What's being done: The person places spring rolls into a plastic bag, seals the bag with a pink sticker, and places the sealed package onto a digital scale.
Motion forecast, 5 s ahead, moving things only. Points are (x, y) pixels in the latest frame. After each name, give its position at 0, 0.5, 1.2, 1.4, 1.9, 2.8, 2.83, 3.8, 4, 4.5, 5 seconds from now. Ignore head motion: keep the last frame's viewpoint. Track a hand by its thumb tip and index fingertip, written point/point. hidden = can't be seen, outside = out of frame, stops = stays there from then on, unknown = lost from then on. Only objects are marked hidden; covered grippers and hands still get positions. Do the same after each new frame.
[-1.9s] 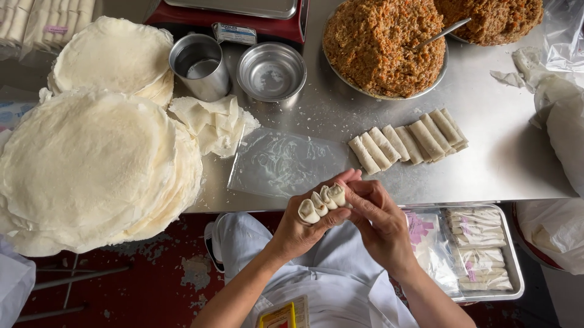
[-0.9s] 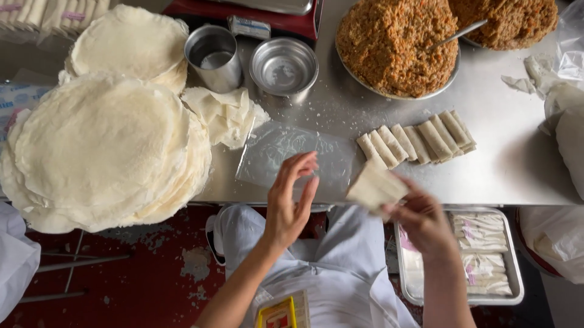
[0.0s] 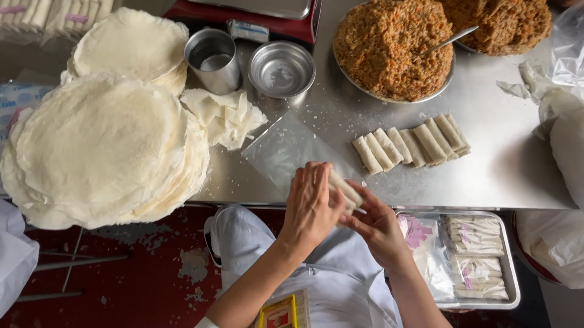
clear plastic bag: (288, 155) (320, 159) (314, 167) (315, 166) (328, 169) (319, 167) stops
bunch of four spring rolls: (343, 191) (318, 159) (294, 163) (293, 164) (303, 161) (293, 161) stops
pair of spring rolls: hidden hidden hidden hidden hidden (438, 137) (439, 137) (363, 144) (361, 146) (358, 155) (400, 208)
left hand: (339, 191)/(330, 169) (344, 204)/(358, 192) (270, 173)/(275, 132) (271, 174)/(278, 144) (314, 170)/(325, 143) (437, 147)/(432, 128) (438, 147)/(438, 127) (373, 138)/(363, 129) (367, 136)/(363, 111) (353, 149)/(351, 141) (356, 182)/(390, 180)
right hand: (344, 218)/(347, 184) (327, 187)/(328, 190) (301, 186)/(297, 140) (306, 193)/(298, 130) (351, 197)/(339, 187) (433, 152)/(466, 127) (438, 152)/(472, 129) (367, 152)/(374, 134) (372, 148)/(374, 129) (364, 163)/(366, 143) (412, 225)/(407, 207)

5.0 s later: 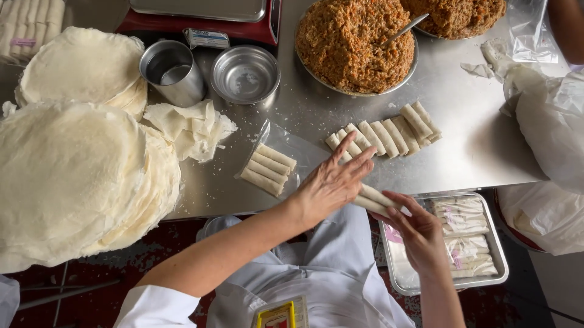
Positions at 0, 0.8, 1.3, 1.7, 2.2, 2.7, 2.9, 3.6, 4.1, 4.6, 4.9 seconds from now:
bunch of four spring rolls: (268, 169) (268, 169) (271, 170) (273, 185) (260, 185) (260, 185) (260, 185) (273, 180) (259, 180) stops
pair of spring rolls: (376, 200) (368, 203) (320, 157) (304, 157) (283, 157) (267, 157) (265, 158) (270, 150) (265, 149) stops
bunch of three spring rolls: hidden hidden hidden hidden hidden hidden hidden hidden (422, 116) (386, 132) (396, 130)
left hand: (331, 180)/(364, 174) (345, 185)/(350, 188) (262, 197)/(273, 154) (289, 204)/(272, 161) (330, 140)/(330, 147) (318, 135)/(318, 144) (321, 135)/(322, 141) (274, 169)/(263, 139) (325, 164)/(314, 131) (390, 144)/(379, 124) (389, 128)/(385, 125)
right hand: (389, 216)/(383, 199) (388, 218)/(382, 197) (333, 171)/(331, 151) (311, 167)/(306, 145) (311, 172)/(317, 173) (304, 165)/(310, 172) (302, 172)/(303, 181) (321, 160)/(304, 140) (410, 127)/(429, 115) (376, 149)/(396, 132) (404, 136)/(411, 120)

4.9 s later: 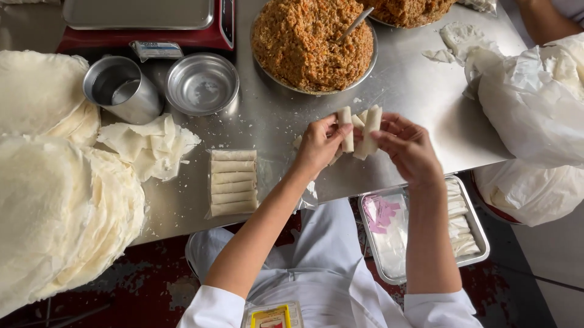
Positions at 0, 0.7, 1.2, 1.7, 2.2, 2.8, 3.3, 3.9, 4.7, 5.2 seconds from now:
pair of spring rolls: (233, 161) (233, 161) (233, 161) (233, 161) (233, 161) (233, 161) (233, 161) (233, 161) (233, 161) (221, 161)
bunch of three spring rolls: (359, 130) (365, 129) (318, 144) (336, 157) (298, 175) (249, 169) (233, 178) (250, 182) (342, 179) (275, 192)
left hand: (351, 128)/(349, 124) (360, 135)/(357, 116) (327, 139)/(322, 116) (337, 164)/(330, 131) (306, 184)/(302, 163) (261, 168)/(259, 139) (252, 179)/(223, 152) (282, 195)/(251, 155) (317, 168)/(317, 170) (269, 162)/(278, 142)
right hand: (366, 136)/(371, 119) (367, 140)/(376, 111) (376, 135)/(384, 119) (351, 164)/(364, 139) (321, 172)/(321, 159) (320, 157)/(307, 140) (272, 190)/(269, 160) (288, 192)/(291, 169) (353, 197)/(362, 174) (300, 194)/(290, 172)

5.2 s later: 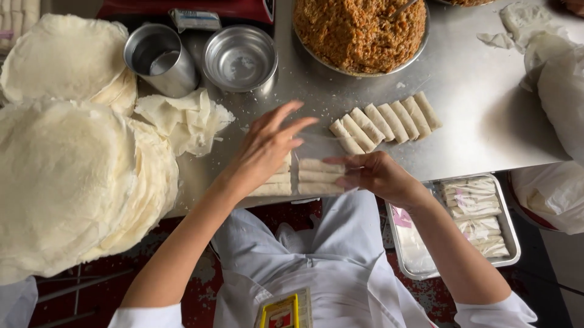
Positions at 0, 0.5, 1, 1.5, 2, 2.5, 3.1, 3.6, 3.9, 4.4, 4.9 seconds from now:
clear plastic bag: (299, 166) (273, 163) (270, 163) (271, 165) (272, 160) stops
bunch of four spring rolls: (272, 179) (239, 170) (235, 168) (238, 173) stops
pair of spring rolls: (255, 138) (244, 137) stops
bunch of three spring rolls: (320, 177) (271, 178) (272, 179) (276, 182) (288, 174) stops
bunch of three spring rolls: hidden hidden hidden hidden (361, 132) (362, 138) (353, 149) (344, 172) (326, 183) (313, 166) (311, 148)
left hand: (309, 144)/(320, 124) (268, 190)/(248, 149) (273, 186)/(270, 159) (275, 202)/(271, 160) (326, 185)/(319, 145) (360, 145)/(350, 119) (350, 148)/(347, 130) (345, 178)/(347, 154) (338, 200)/(330, 164) (302, 155)/(308, 138) (305, 141)/(301, 116)
right hand: (337, 180)/(328, 157) (291, 187)/(284, 164) (286, 174)/(278, 152) (299, 187)/(280, 153) (390, 137)/(384, 130) (365, 148)/(377, 135) (358, 158)/(367, 135) (349, 178)/(354, 157) (342, 191)/(339, 171) (354, 126)/(364, 116) (324, 158)/(330, 123)

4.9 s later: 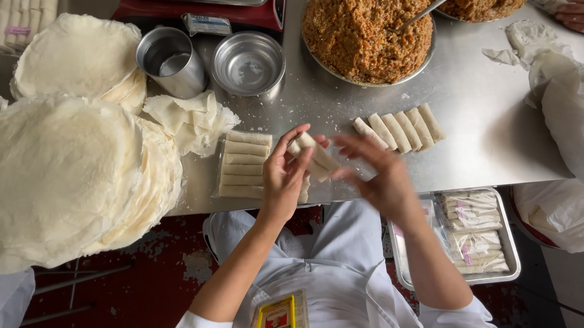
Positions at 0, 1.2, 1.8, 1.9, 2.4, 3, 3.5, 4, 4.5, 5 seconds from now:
bunch of three spring rolls: (315, 157) (335, 169) (332, 188) (334, 191) (289, 184) (340, 166) (334, 179) (333, 177) (336, 179) (331, 172)
left hand: (310, 149)/(306, 125) (339, 174)/(329, 163) (339, 192)/(339, 170) (340, 195)/(343, 173) (296, 187)/(285, 159) (344, 177)/(340, 147) (329, 175)/(325, 146) (340, 179)/(335, 152) (341, 180)/(340, 157) (328, 169)/(313, 115)
right hand: (328, 167)/(334, 133) (345, 179)/(352, 153) (342, 195)/(348, 178) (338, 200)/(358, 173) (373, 147)/(370, 125) (352, 170)/(359, 154) (354, 181)/(341, 172) (347, 179)/(348, 160) (343, 182)/(350, 159) (339, 153)/(330, 141)

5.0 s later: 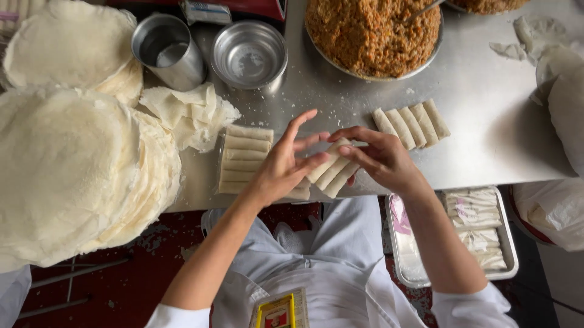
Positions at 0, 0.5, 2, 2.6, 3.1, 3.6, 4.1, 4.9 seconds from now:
clear plastic bag: (276, 162) (276, 162) (286, 163) (282, 157) (286, 158) (286, 160) (289, 158) (294, 164)
bunch of four spring rolls: (242, 171) (242, 171) (242, 171) (242, 171) (242, 171) (242, 171) (265, 173) (281, 186)
bunch of three spring rolls: (297, 190) (297, 190) (297, 190) (297, 190) (297, 190) (297, 190) (310, 172) (330, 182)
bunch of three spring rolls: (334, 168) (333, 141) (341, 154) (315, 147) (295, 139) (298, 147) (301, 138) (301, 140)
left hand: (332, 165)/(317, 108) (316, 134)/(321, 104) (338, 149)/(334, 147) (333, 125)/(327, 126) (332, 122)/(329, 123) (339, 125)/(337, 126) (324, 168)/(324, 131) (303, 146)/(297, 126)
right hand: (343, 148)/(334, 135) (349, 143)/(349, 122) (352, 152)/(355, 134) (325, 150)/(324, 131) (315, 145)/(319, 155) (342, 136)/(335, 122) (353, 151)/(350, 125) (406, 220)/(414, 215)

